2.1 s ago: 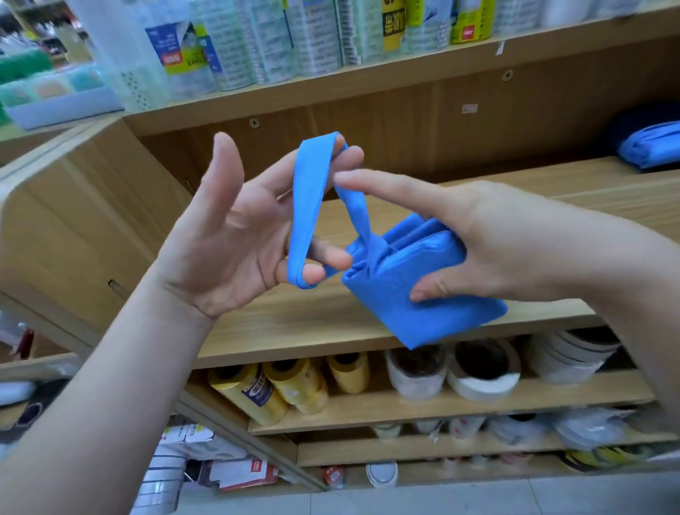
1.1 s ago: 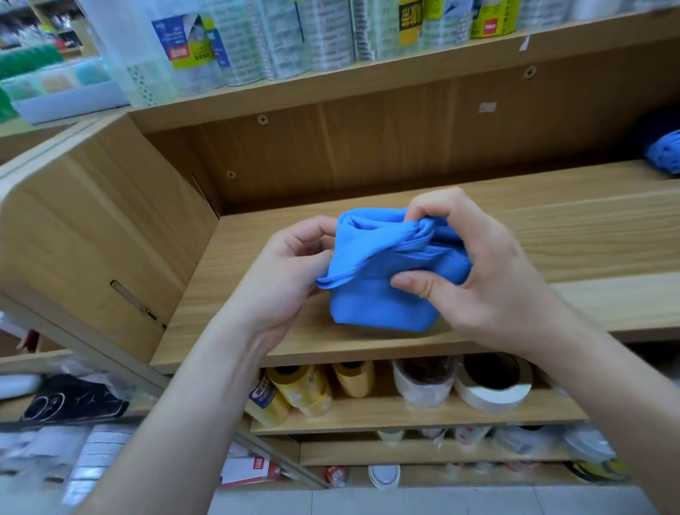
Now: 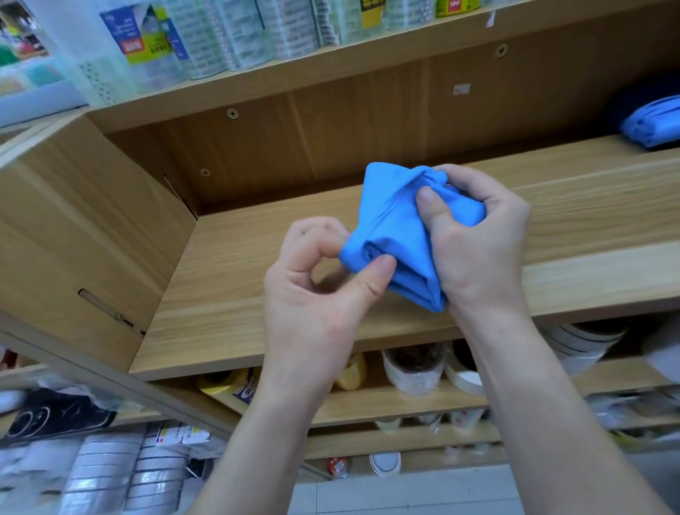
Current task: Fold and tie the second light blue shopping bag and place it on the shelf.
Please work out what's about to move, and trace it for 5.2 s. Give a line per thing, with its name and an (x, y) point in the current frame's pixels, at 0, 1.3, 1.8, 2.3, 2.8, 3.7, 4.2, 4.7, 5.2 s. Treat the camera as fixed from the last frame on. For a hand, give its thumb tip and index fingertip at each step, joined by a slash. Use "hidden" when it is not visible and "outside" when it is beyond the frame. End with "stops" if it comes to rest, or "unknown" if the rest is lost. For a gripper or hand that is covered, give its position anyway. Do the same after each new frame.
light blue shopping bag: (409, 231) (383, 235) (371, 274) (436, 343) outside outside outside outside (633, 134)
left hand: (388, 262)/(364, 267) (370, 297)/(372, 283) (387, 301)/(361, 234) (452, 323)/(418, 263) (632, 369)/(605, 324) outside outside outside (582, 111)/(575, 106)
right hand: (421, 185)/(429, 171) (438, 164)/(435, 191) (410, 185)/(414, 199) (495, 264)/(487, 312) outside outside outside outside outside

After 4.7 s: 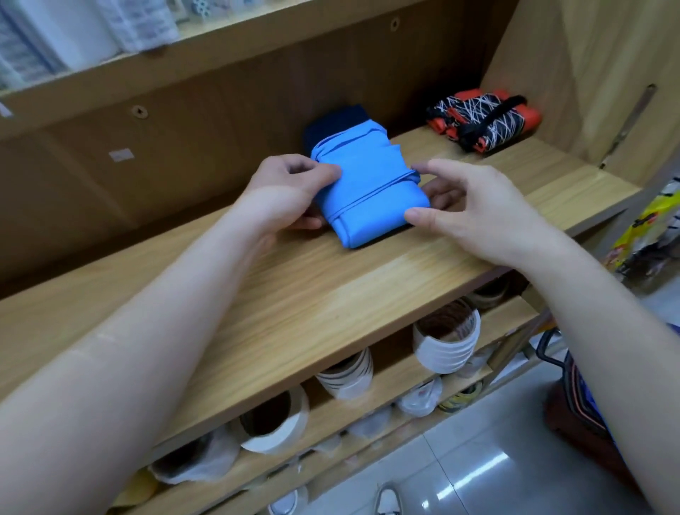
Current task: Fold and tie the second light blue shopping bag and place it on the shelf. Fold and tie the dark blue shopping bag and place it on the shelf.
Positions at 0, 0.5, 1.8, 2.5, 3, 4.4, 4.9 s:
light blue shopping bag: (369, 193) (287, 189) (280, 179) (268, 180) stops
left hand: (340, 163)/(337, 175) (251, 163)/(252, 155) (267, 184)/(270, 155) (478, 312)/(492, 297) (619, 414)/(637, 421) outside outside
right hand: (405, 212)/(406, 164) (355, 173)/(343, 133) (383, 138)/(379, 122) (651, 296)/(632, 279) outside outside outside

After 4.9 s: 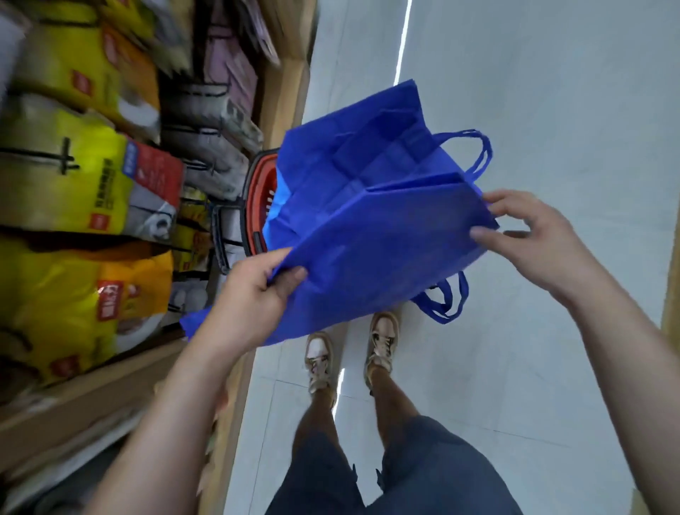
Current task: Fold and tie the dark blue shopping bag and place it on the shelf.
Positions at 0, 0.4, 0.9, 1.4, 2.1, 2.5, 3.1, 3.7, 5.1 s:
dark blue shopping bag: (367, 255) (312, 322) outside hidden hidden hidden hidden hidden hidden
left hand: (300, 270)/(316, 282) (385, 475)/(272, 319) outside unknown
right hand: (470, 230)/(473, 212) (296, 241)/(301, 236) unknown

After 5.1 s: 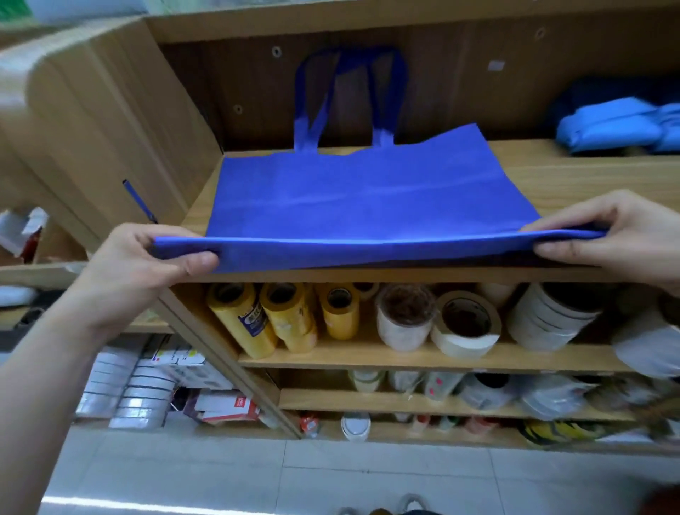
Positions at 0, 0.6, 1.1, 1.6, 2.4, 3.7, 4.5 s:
dark blue shopping bag: (367, 207) (368, 203) (370, 203) (380, 211) (390, 224) (376, 174) (397, 219)
left hand: (228, 250)/(226, 243) (234, 206)/(220, 183) (277, 279)/(281, 212) (230, 227)/(231, 219) (261, 234)/(266, 209) (356, 209)/(340, 224) (394, 290)/(395, 228)
right hand: (528, 246)/(514, 234) (501, 188)/(514, 184) (479, 277)/(450, 212) (532, 205)/(532, 217) (528, 195)/(540, 172) (421, 150)/(400, 157) (399, 153)/(421, 130)

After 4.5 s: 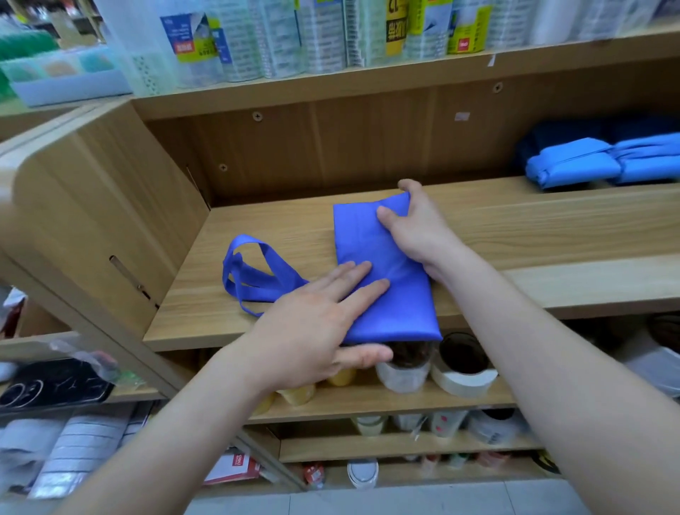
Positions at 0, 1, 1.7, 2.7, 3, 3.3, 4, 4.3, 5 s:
dark blue shopping bag: (385, 268) (371, 242) (382, 265) (408, 242) (407, 230) (395, 244) (376, 250) (385, 245) (403, 236)
left hand: (388, 347)/(383, 278) (377, 250)/(328, 187) (361, 248)/(368, 222) (286, 332)/(287, 311) (226, 233)/(264, 218) (260, 223)/(296, 184) (284, 313)/(247, 152) (309, 289)/(291, 294) (266, 232)/(322, 206)
right hand: (380, 204)/(399, 179) (402, 190)/(385, 205) (372, 223)/(361, 241) (426, 245)/(407, 226) (418, 247)/(415, 226) (420, 256)/(343, 202) (370, 261)/(358, 257) (373, 271)/(358, 257) (403, 251)/(343, 198)

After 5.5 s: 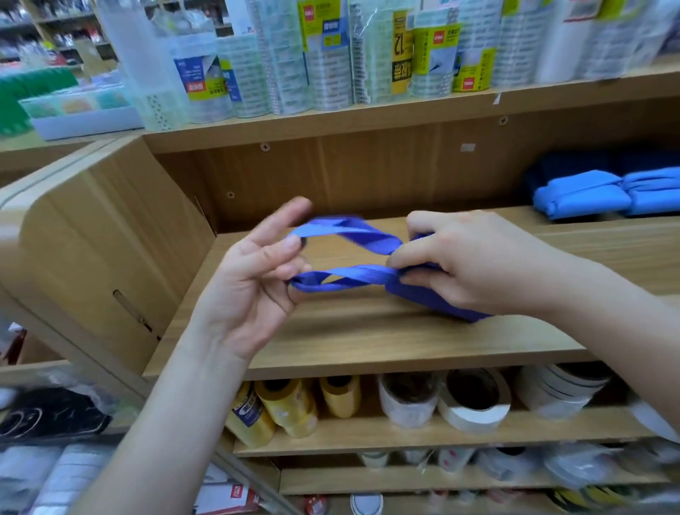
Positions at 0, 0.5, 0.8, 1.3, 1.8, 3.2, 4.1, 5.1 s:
dark blue shopping bag: (425, 291) (467, 321) (478, 311) (436, 294) (429, 291) (405, 273) (410, 267) (413, 233)
left hand: (302, 244)/(318, 209) (350, 294)/(359, 244) (322, 201)/(315, 243) (366, 248)/(385, 204) (402, 282)/(403, 229) (355, 265)/(369, 231) (395, 264)/(378, 272) (380, 265)/(365, 245)
right hand: (400, 275)/(385, 275) (398, 306)/(390, 315) (428, 267)/(396, 247) (424, 253)/(413, 231) (411, 250)/(435, 236) (418, 257)/(419, 217) (418, 241)/(428, 223) (420, 221)/(466, 175)

